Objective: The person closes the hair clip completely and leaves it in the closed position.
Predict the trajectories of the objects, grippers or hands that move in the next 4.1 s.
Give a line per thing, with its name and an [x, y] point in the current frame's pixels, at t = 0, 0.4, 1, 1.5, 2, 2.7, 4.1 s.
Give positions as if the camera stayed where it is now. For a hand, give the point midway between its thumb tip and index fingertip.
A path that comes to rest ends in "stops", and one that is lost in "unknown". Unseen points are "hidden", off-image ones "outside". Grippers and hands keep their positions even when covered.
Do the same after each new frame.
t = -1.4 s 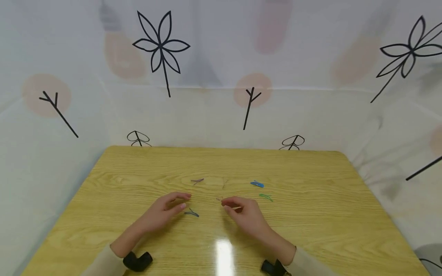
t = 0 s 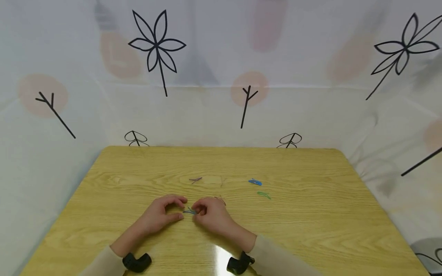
left hand: [189, 213] [191, 213] [192, 213] [192, 207] [192, 205] [191, 207] [195, 209]

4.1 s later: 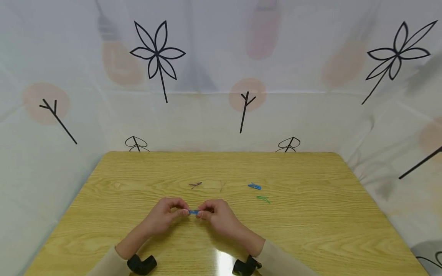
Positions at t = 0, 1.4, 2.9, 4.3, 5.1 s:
blue snap hair clip: [193, 212] [217, 218] [219, 221] stops
left hand: [195, 213] [220, 219] [220, 221] [218, 201] [221, 200]
right hand: [202, 215] [225, 219] [229, 220] [233, 207] [229, 207]

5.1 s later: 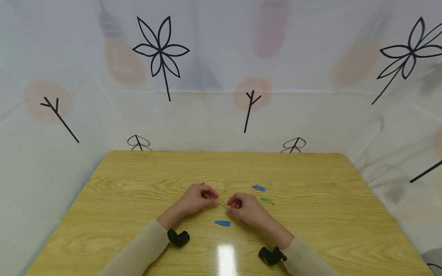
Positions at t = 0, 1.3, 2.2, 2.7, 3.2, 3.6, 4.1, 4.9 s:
left hand: [224, 201] [228, 208] [226, 201] [227, 205] [226, 207] [225, 207] [224, 207] [222, 211]

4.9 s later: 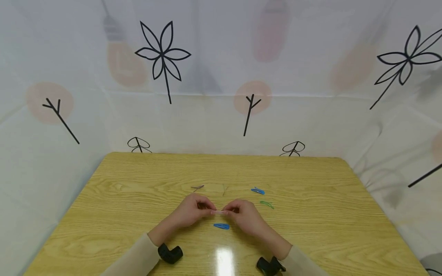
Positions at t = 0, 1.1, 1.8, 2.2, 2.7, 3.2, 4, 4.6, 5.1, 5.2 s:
left hand: [222, 213] [221, 220] [221, 220] [225, 214] [237, 205] [253, 203] [268, 204] [268, 207] [264, 203] [263, 202]
right hand: [228, 214] [227, 220] [227, 220] [230, 215] [245, 202] [265, 196] [276, 206] [275, 208] [271, 203] [270, 202]

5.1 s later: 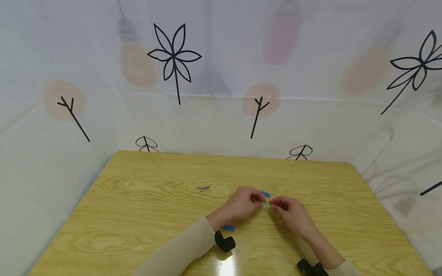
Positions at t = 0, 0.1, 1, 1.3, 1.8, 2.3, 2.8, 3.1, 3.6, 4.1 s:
green snap hair clip: [267, 205] [265, 205] [253, 205] [249, 204] [245, 206] [243, 208] [241, 210] [240, 211] [240, 214] [237, 219]
left hand: [270, 205] [269, 205] [257, 205] [252, 206] [248, 207] [246, 209] [245, 210] [244, 212] [242, 214] [241, 218]
right hand: [278, 206] [276, 205] [264, 210] [260, 208] [256, 209] [254, 211] [254, 214] [253, 215] [251, 217] [249, 223]

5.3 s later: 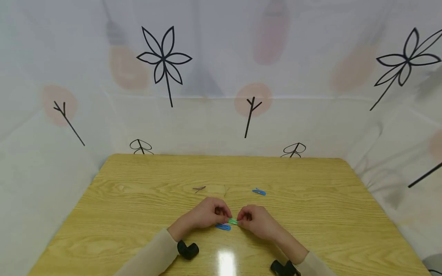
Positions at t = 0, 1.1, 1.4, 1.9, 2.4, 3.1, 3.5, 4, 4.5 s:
left hand: [236, 220] [244, 207] [249, 198] [260, 194] [262, 190] [264, 197] stops
right hand: [244, 224] [253, 210] [265, 203] [274, 195] [269, 195] [269, 199] stops

